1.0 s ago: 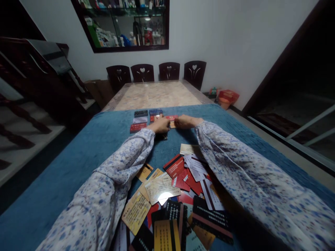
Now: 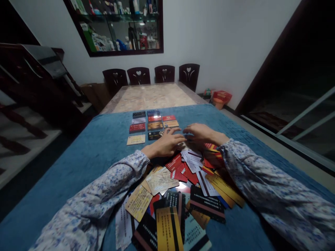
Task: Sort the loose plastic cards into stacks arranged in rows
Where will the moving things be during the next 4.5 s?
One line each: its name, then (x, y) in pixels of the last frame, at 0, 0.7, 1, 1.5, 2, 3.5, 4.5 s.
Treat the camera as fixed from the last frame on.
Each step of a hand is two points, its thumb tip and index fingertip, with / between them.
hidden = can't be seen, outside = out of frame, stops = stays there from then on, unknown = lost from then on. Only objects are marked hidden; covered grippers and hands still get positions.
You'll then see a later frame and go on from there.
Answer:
lavender plastic card: (192, 155) (192, 155) (180, 147) (177, 149) (173, 148) (172, 146) (170, 142)
left hand: (177, 147)/(188, 143) (184, 165)/(189, 163) (187, 168)/(197, 163) (172, 162)/(179, 155) (168, 158)/(171, 153) (162, 147)/(166, 148) (159, 143)/(163, 143)
right hand: (187, 137)/(183, 134) (185, 143)/(182, 142) (186, 144)/(182, 144) (181, 148)/(177, 147) (181, 155)/(173, 151) (180, 146)/(178, 148) (177, 143)/(178, 145)

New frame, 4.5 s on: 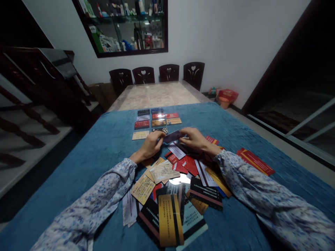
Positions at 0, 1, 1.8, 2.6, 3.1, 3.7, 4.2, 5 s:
lavender plastic card: (172, 137) (162, 140) (160, 139) (160, 137) (149, 125) (141, 115) (141, 117) (142, 118)
left hand: (162, 139)/(166, 138) (158, 142)/(162, 140) (152, 146)/(157, 138) (154, 145)/(157, 133) (145, 134)/(148, 124) (138, 121)/(139, 117) (138, 123)/(140, 121) (138, 123)/(140, 121)
right hand: (180, 139)/(180, 140) (165, 139)/(163, 139) (170, 141)/(164, 135) (170, 140)/(165, 132) (159, 130)/(155, 123) (150, 117)/(148, 116) (149, 120)/(147, 120) (150, 121)/(147, 120)

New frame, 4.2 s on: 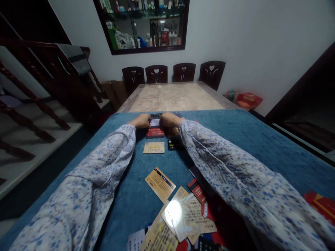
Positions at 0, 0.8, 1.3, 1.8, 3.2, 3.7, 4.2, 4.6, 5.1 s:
left hand: (150, 127)/(151, 125) (150, 128)/(152, 125) (147, 126)/(152, 124) (153, 124)/(156, 125) (208, 160)/(206, 160) (206, 156)/(208, 150) (203, 152)/(205, 151) (205, 159)/(204, 161) (206, 157)/(204, 159)
right hand: (163, 125)/(161, 124) (164, 126)/(160, 125) (163, 126)/(161, 124) (176, 122)/(171, 121) (222, 164)/(217, 159) (217, 156)/(212, 150) (218, 163)/(211, 154) (223, 162)/(214, 156) (228, 159)/(220, 159)

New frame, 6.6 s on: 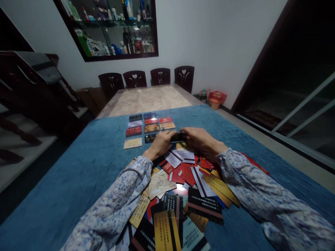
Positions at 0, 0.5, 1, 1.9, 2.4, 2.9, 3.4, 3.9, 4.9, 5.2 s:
black card with cream back: (178, 137) (177, 134) (178, 133) (171, 133) (157, 134) (152, 136) (152, 136) stops
left hand: (168, 138)/(177, 134) (166, 136)/(177, 131) (167, 135)/(174, 130) (161, 140)/(167, 128) (149, 141)/(154, 130) (146, 144)/(150, 135) (147, 144)/(149, 139) (147, 144)/(148, 139) (146, 144)/(150, 140) (142, 147)/(147, 144)
right hand: (188, 137)/(179, 133) (185, 137)/(180, 129) (186, 136)/(180, 129) (177, 138)/(172, 127) (164, 140)/(159, 130) (161, 141)/(155, 133) (161, 141)/(157, 137) stops

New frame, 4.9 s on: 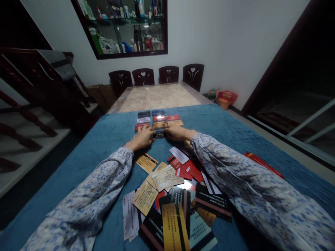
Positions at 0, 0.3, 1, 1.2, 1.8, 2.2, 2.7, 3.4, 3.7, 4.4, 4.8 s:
gold card with black stripe: (147, 162) (147, 162) (148, 164) (147, 162) (149, 159) (150, 157) (151, 151) (150, 148) (152, 146) (150, 147) (149, 149)
left hand: (154, 139)/(157, 136) (150, 142)/(155, 140) (140, 166)/(149, 158) (142, 165)/(149, 157) (147, 163)/(148, 161) (146, 160)/(149, 160) (142, 153)/(147, 155) (142, 152)/(147, 151) (146, 152)/(150, 153) (146, 150)/(149, 145) (143, 153)/(147, 147)

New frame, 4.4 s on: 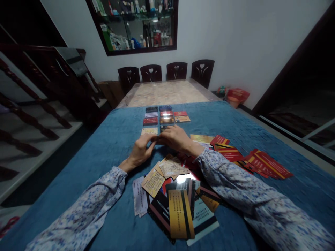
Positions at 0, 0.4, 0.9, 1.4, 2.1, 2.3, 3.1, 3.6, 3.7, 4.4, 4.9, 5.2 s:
gold card with black stripe: (158, 139) (156, 141) (157, 140) (158, 140) (159, 137) (162, 134) (181, 118) stops
left hand: (154, 142)/(157, 137) (151, 144)/(155, 139) (151, 146)/(155, 137) (151, 146)/(154, 136) (154, 144)/(157, 132) (157, 140)/(160, 130) (177, 122)/(176, 119) (177, 122)/(178, 121) (177, 122)/(178, 121) (178, 123)/(179, 120) stops
right hand: (157, 141)/(161, 139) (166, 141)/(162, 139) (166, 143)/(160, 136) (166, 142)/(160, 135) (167, 136)/(164, 133) (168, 134)/(166, 130) (187, 120)/(185, 119) (188, 121)/(186, 120) (188, 121)/(186, 120) (188, 120)/(187, 121) (188, 121)/(186, 121) (186, 119)/(186, 118)

